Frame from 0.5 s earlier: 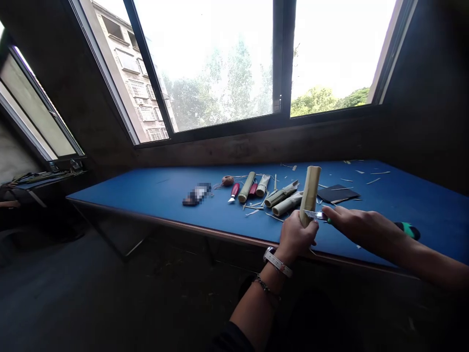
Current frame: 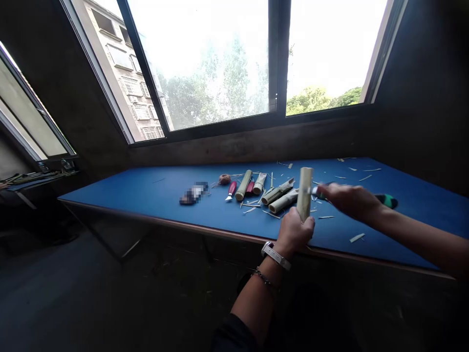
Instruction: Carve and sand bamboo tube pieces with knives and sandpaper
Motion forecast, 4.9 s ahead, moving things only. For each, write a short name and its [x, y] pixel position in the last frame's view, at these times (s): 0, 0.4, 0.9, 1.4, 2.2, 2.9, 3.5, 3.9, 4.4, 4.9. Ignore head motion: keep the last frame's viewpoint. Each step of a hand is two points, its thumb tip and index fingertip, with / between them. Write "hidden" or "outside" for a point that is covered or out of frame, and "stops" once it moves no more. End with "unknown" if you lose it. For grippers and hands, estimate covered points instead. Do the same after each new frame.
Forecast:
pale green bamboo tube: [303, 198] [309, 197] [317, 200] [320, 195] [327, 202] [376, 236] [321, 205] [333, 207] [326, 202] [450, 312]
green and black handled knife: [348, 197] [368, 193] [370, 192] [369, 217] [401, 210] [451, 160] [367, 214] [422, 173] [375, 222] [440, 165]
left hand: [316, 219]/[309, 218] [318, 218]/[312, 219] [325, 226]/[318, 223] [328, 220]/[320, 219] [335, 228]/[324, 227] [364, 275]/[351, 263] [334, 237]/[321, 234] [353, 249]/[340, 243] [338, 233]/[324, 230] [379, 311]/[362, 294]
right hand: [330, 183]/[329, 186] [343, 186]/[343, 187] [346, 184]/[347, 185] [342, 209]/[341, 208] [372, 201]/[369, 200] [404, 154]/[412, 160] [344, 204]/[345, 208] [395, 164]/[401, 163] [351, 217]/[351, 221] [393, 160]/[397, 173]

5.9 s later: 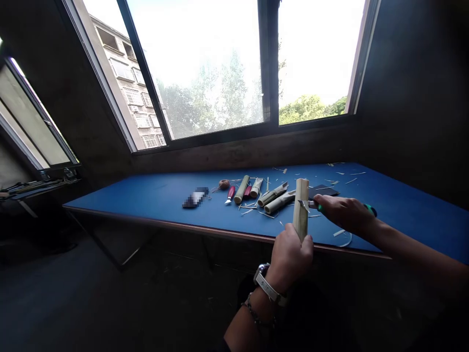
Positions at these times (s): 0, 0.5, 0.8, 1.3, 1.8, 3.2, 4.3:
pale green bamboo tube: [300, 213] [302, 217] [297, 212] [293, 214] [311, 227] [308, 216] [307, 220]
green and black handled knife: [337, 206] [364, 182] [338, 229] [330, 220] [379, 181] [350, 242] [342, 240]
left hand: [306, 232]/[298, 231] [309, 246]/[302, 245] [302, 236]/[296, 236] [301, 235]/[292, 234] [321, 263]/[312, 259] [317, 248]/[310, 245] [315, 252]/[307, 248]
right hand: [312, 204]/[315, 207] [345, 174]/[347, 175] [320, 223]/[317, 226] [312, 216]/[312, 219] [356, 171]/[368, 178] [328, 239]/[328, 237] [328, 236]/[325, 237]

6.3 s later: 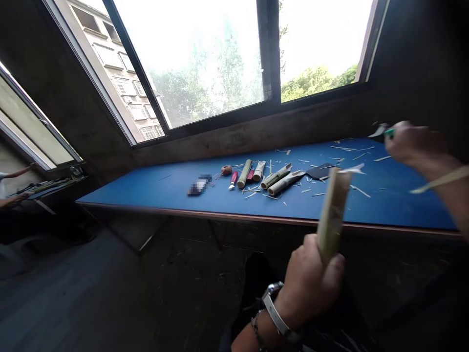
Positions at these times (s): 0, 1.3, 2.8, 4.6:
pale green bamboo tube: [331, 221] [350, 243] [315, 209] [311, 184]
green and black handled knife: [399, 136] hidden [357, 214] hidden
left hand: [330, 251]/[321, 242] [328, 251]/[319, 247] [320, 240]/[314, 236] [310, 200]/[312, 206]

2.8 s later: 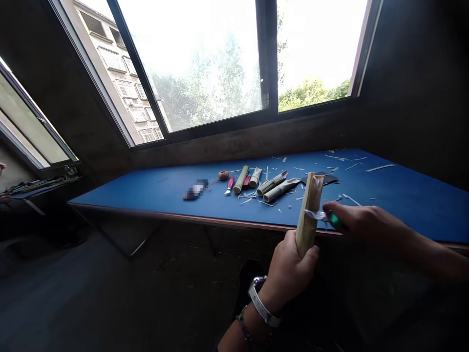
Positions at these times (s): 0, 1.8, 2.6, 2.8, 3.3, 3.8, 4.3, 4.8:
pale green bamboo tube: [309, 217] [305, 192] [288, 184] [341, 218] [290, 205] [295, 206] [295, 197] [303, 204]
green and black handled knife: [350, 223] hidden [329, 174] [333, 174] [345, 176] [349, 189] [354, 200] [350, 198]
left hand: [314, 248]/[308, 243] [305, 207]/[307, 214] [297, 203]/[293, 205] [323, 235]/[315, 230] [287, 214]/[299, 221] [288, 218]/[306, 222] [303, 224]/[298, 219] [312, 228]/[304, 225]

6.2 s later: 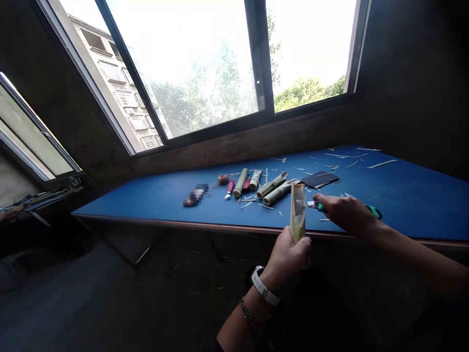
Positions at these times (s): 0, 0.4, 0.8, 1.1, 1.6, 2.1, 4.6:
pale green bamboo tube: [298, 216] [292, 212] [293, 214] [293, 217] [373, 262] [302, 215] [313, 226]
green and black handled knife: [338, 207] [332, 204] [355, 178] [352, 185] [360, 176] [357, 200] [364, 205]
right hand: [323, 201]/[317, 203] [313, 198]/[310, 200] [334, 175]/[335, 178] [334, 183]/[329, 177] [343, 171]/[342, 173] [339, 195]/[331, 190] [345, 198]/[337, 198]

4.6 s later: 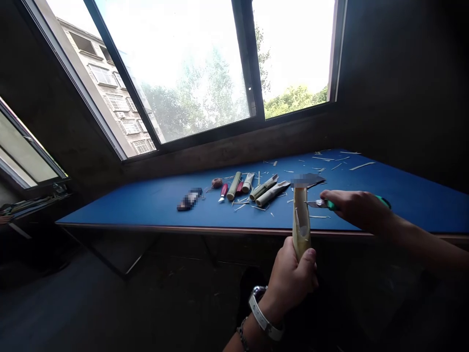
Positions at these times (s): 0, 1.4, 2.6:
pale green bamboo tube: [301, 225] [273, 215] [263, 181]
green and black handled knife: [346, 204] [347, 191] [347, 194]
left hand: [311, 248]/[307, 252] [266, 219]/[280, 227] [265, 166]/[263, 168]
right hand: [329, 199]/[323, 199] [328, 188]/[327, 183] [324, 194]/[323, 190]

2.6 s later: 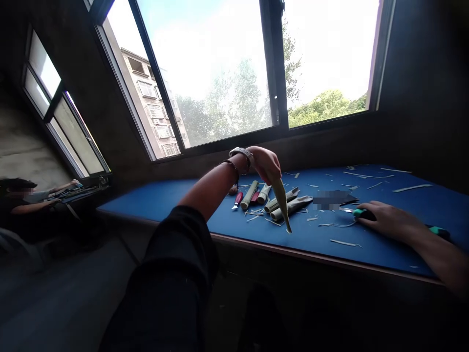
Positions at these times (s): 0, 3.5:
pale green bamboo tube: [279, 194] [320, 236]
green and black handled knife: [388, 220] [359, 242]
left hand: [282, 177]/[281, 179] [324, 261]/[326, 262]
right hand: [356, 215]/[354, 210] [344, 239]/[337, 236]

